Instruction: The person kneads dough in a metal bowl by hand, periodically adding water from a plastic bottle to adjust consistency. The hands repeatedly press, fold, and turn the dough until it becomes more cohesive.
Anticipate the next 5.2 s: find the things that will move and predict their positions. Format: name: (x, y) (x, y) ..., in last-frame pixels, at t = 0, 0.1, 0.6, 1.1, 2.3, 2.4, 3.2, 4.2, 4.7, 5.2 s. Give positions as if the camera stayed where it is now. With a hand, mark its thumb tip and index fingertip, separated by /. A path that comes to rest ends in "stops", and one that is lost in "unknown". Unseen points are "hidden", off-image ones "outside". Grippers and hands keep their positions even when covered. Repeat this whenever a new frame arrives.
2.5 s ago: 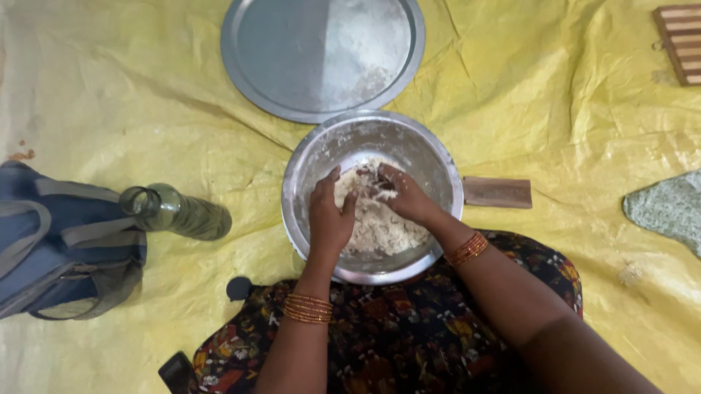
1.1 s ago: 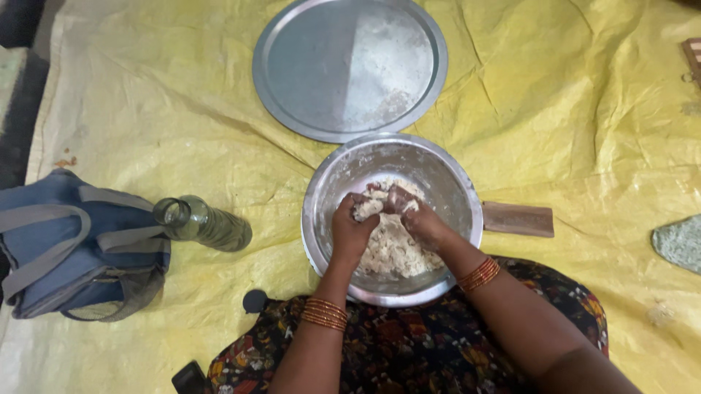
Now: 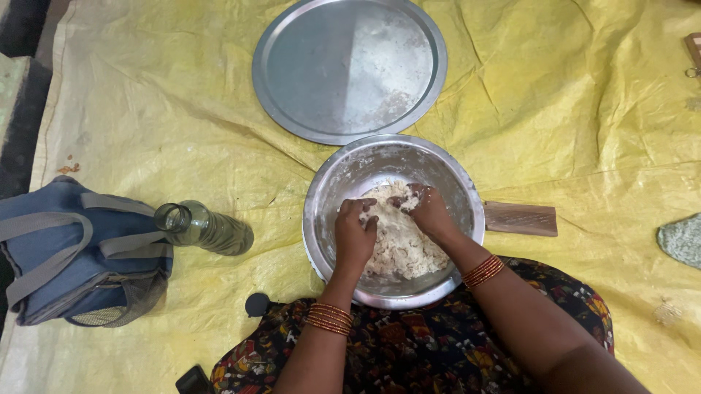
left hand: (374, 219)/(373, 203) (376, 218)/(373, 200) (387, 221)/(383, 203) (409, 226)/(390, 203) (374, 207)/(381, 208) (370, 206)/(378, 208) (384, 217)/(381, 217) (379, 216)/(379, 214) (387, 208)/(375, 216) (354, 198)/(365, 214)
right hand: (399, 206)/(411, 190) (401, 206)/(409, 189) (403, 203)/(406, 197) (405, 216)/(405, 194) (384, 237)/(364, 202) (386, 238)/(367, 201) (395, 240)/(378, 222) (393, 246)/(380, 237) (385, 263)/(381, 253) (385, 264)/(378, 254)

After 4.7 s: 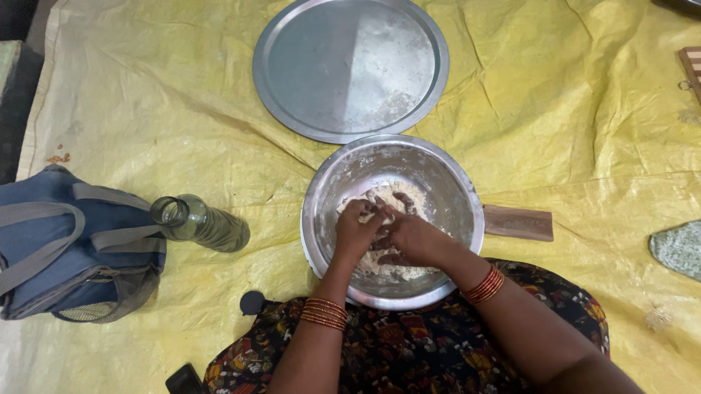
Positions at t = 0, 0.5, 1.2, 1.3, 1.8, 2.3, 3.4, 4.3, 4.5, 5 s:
left hand: (388, 208)/(375, 215) (354, 197)/(365, 213) (379, 216)/(380, 195) (381, 216)/(382, 202) (385, 211)/(383, 214) (372, 215)/(378, 201) (387, 220)/(374, 188) (349, 189)/(381, 187) (355, 193)/(391, 200) (377, 210)/(382, 216)
right hand: (384, 262)/(381, 252) (385, 264)/(377, 253) (388, 263)/(380, 249) (388, 265)/(379, 249) (390, 265)/(384, 253) (387, 233)/(381, 219) (396, 206)/(394, 211) (406, 198)/(402, 192) (405, 196)/(397, 201) (410, 203)/(399, 198)

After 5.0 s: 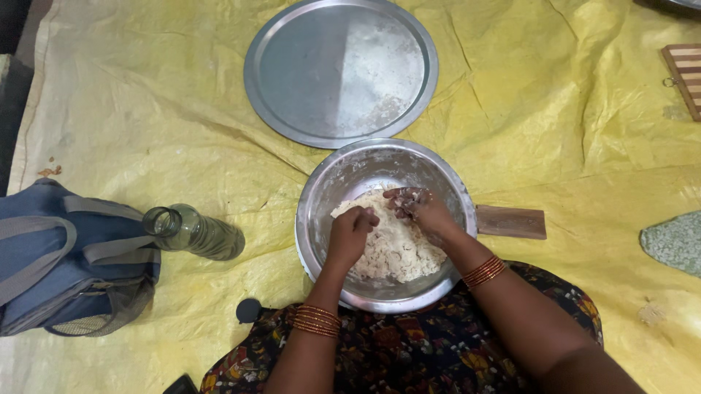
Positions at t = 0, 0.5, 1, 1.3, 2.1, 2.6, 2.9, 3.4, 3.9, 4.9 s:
crumbly flour dough: (391, 236) (391, 236) (391, 236) (391, 236) (388, 230) (387, 228) (384, 231) (392, 229) (384, 232) (381, 225)
left hand: (370, 211)/(375, 217) (373, 205)/(375, 217) (377, 216)/(381, 195) (390, 226)/(405, 193) (360, 230)/(350, 207) (346, 223)/(327, 197) (345, 226)/(327, 199) (323, 221)/(298, 204) stops
right hand: (402, 203)/(392, 199) (409, 189)/(407, 187) (399, 199)/(389, 191) (398, 204)/(388, 200) (394, 218)/(385, 206) (388, 261)/(359, 217) (392, 233)/(376, 206) (421, 229)/(429, 220) (390, 271)/(388, 266) (393, 275)/(392, 267)

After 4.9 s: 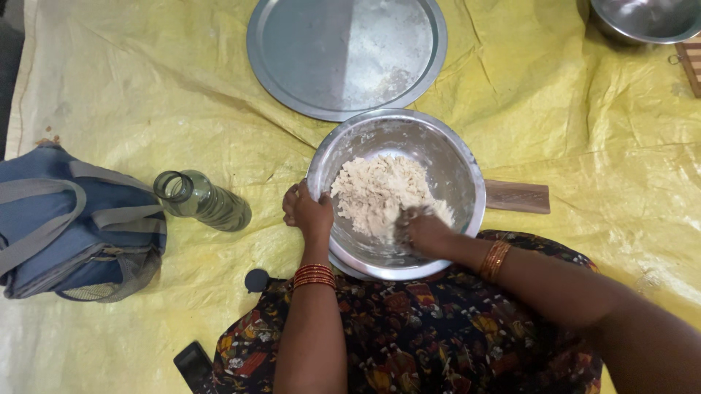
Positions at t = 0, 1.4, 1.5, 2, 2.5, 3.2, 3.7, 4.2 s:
left hand: (327, 196)/(305, 181) (330, 199)/(308, 186) (330, 199)/(309, 186) (329, 201)/(308, 186) (330, 201)/(309, 186) (329, 203)/(309, 187) (328, 200)/(305, 187) (320, 178)/(286, 165)
right hand: (398, 246)/(396, 239) (370, 180)/(363, 154) (348, 186)/(349, 150) (386, 207)/(371, 199) (423, 235)/(392, 217) (362, 197)/(345, 183) (359, 200)/(370, 178) (376, 193)/(386, 189)

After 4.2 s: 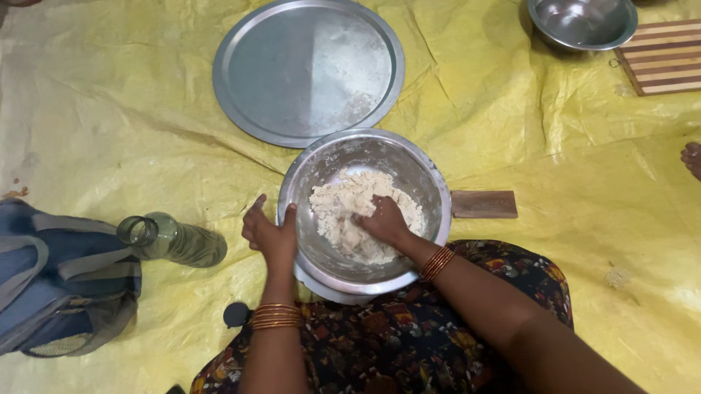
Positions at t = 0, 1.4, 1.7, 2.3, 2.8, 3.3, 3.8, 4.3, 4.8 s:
translucent grey plastic water bottle: (176, 241) (182, 234) (184, 216) (258, 211) (292, 221) (298, 224) (295, 224) (304, 217) (255, 198)
left hand: (295, 207)/(261, 197) (206, 227)/(160, 229) (219, 210)/(149, 220) (295, 222)/(254, 187) (320, 237)/(298, 195) (323, 239)/(318, 197) (312, 230)/(320, 196) (332, 235)/(316, 192) (292, 215)/(239, 186)
right hand: (351, 218)/(362, 213) (379, 179)/(376, 179) (392, 168)/(376, 164) (379, 171)/(364, 172) (378, 174)/(372, 179) (379, 185)/(374, 180) (376, 186)/(371, 191) (383, 176)/(381, 175) (405, 165)/(413, 182)

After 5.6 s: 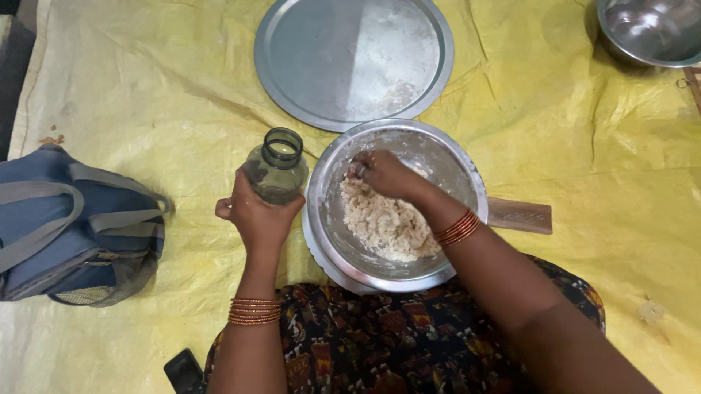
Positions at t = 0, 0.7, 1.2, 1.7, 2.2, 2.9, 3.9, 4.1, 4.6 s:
translucent grey plastic water bottle: (271, 181) (279, 185) (318, 201) (319, 210) (317, 211) (315, 213) (316, 213) (317, 210) (332, 212)
left hand: (306, 196)/(259, 166) (311, 199)/(265, 166) (347, 217)/(327, 171) (346, 225)/(344, 179) (334, 218)/(344, 181) (338, 212)/(347, 182) (340, 211)/(350, 183) (341, 209)/(349, 182) (362, 231)/(350, 179)
right hand: (353, 167)/(351, 173) (414, 183)/(406, 183) (418, 161)/(394, 155) (412, 165)/(406, 165) (410, 167)/(406, 169) (407, 169)/(405, 172) (409, 166)/(404, 168) (408, 166)/(405, 169) (419, 167)/(421, 170)

